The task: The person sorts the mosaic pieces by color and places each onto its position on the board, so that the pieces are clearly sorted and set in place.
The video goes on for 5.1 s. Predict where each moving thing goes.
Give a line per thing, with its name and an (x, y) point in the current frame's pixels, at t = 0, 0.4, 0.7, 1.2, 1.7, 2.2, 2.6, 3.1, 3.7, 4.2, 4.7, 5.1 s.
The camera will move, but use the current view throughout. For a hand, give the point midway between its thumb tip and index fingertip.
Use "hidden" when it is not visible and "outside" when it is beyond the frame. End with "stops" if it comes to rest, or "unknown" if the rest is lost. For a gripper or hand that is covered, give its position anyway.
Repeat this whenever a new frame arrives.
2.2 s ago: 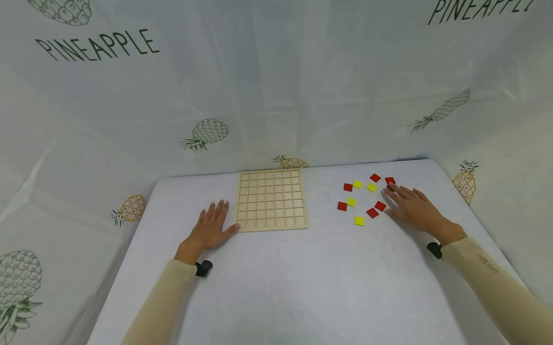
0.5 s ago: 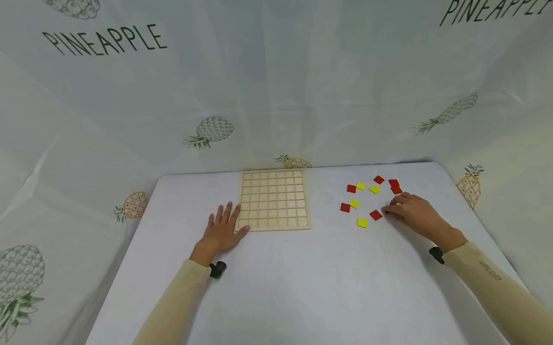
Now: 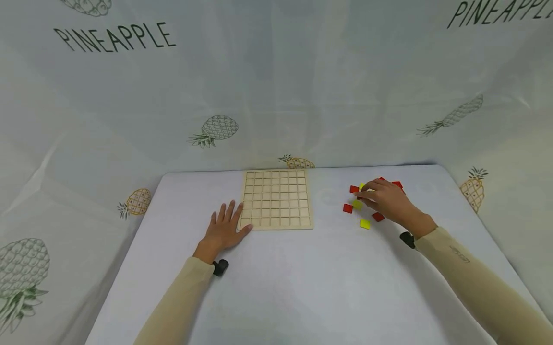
red square mosaic tile: (359, 197) (316, 195) (290, 195) (263, 195) (247, 194) stops
right hand: (364, 201) (319, 198) (293, 197) (262, 197) (247, 197) (245, 198) (251, 201) (277, 201) (324, 209) (344, 213) (351, 215) (351, 217)

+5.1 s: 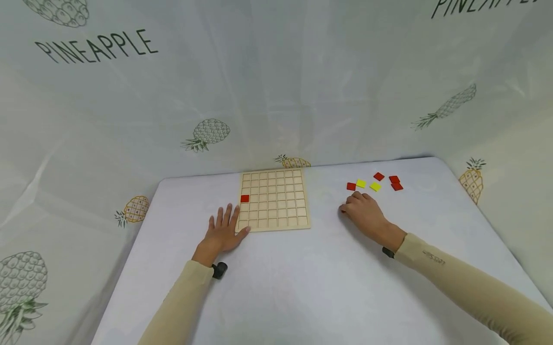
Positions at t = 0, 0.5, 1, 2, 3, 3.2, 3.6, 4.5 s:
red square mosaic tile: (342, 209) (332, 204) (312, 199) (261, 197) (251, 198) stops
right hand: (348, 215) (337, 208) (315, 202) (261, 200) (250, 201) (251, 202) (259, 203) (321, 211)

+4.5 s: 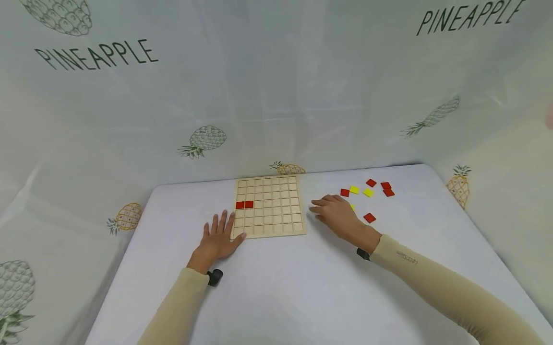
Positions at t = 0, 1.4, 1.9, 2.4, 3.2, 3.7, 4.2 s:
red square mosaic tile: (370, 218) (369, 218) (368, 220) (351, 211) (295, 204) (275, 201) (263, 200)
right hand: (316, 216) (375, 224) (377, 224) (357, 214) (297, 206) (277, 203) (262, 203)

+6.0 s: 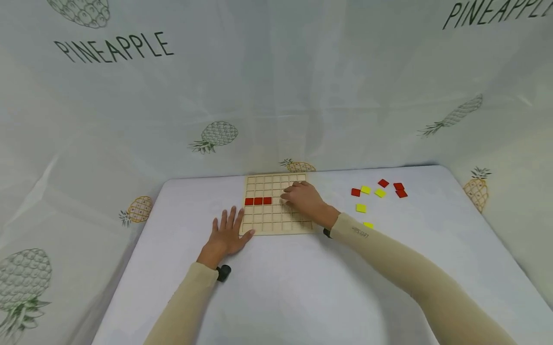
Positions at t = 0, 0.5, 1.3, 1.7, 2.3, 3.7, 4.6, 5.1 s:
red square mosaic tile: (356, 192) (356, 192) (355, 193) (353, 194) (353, 195) (305, 199) (282, 199) (276, 199)
right hand: (286, 203) (327, 201) (360, 198) (358, 196) (357, 199) (307, 201) (283, 201) (277, 202)

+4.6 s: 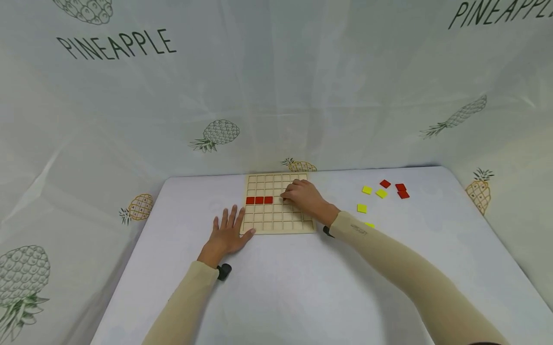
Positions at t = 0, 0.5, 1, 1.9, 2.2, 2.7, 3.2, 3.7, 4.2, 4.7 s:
right hand: (284, 201) (278, 202) (276, 202) (287, 202) (308, 199) (340, 200) (365, 200) (388, 201) (402, 200) (407, 201)

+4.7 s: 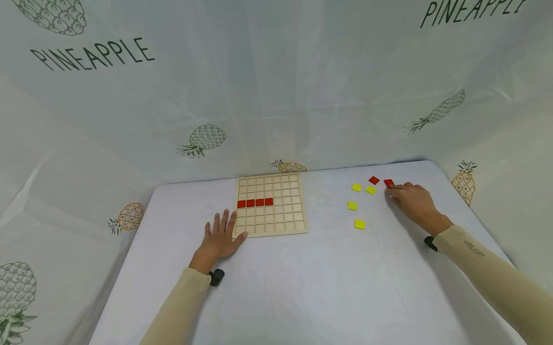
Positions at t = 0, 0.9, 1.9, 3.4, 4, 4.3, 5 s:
red square mosaic tile: (391, 190) (390, 195) (366, 190) (340, 192) (323, 196) (314, 197) (289, 200)
right hand: (395, 197) (398, 199) (372, 193) (344, 194) (326, 198) (316, 200) (292, 202)

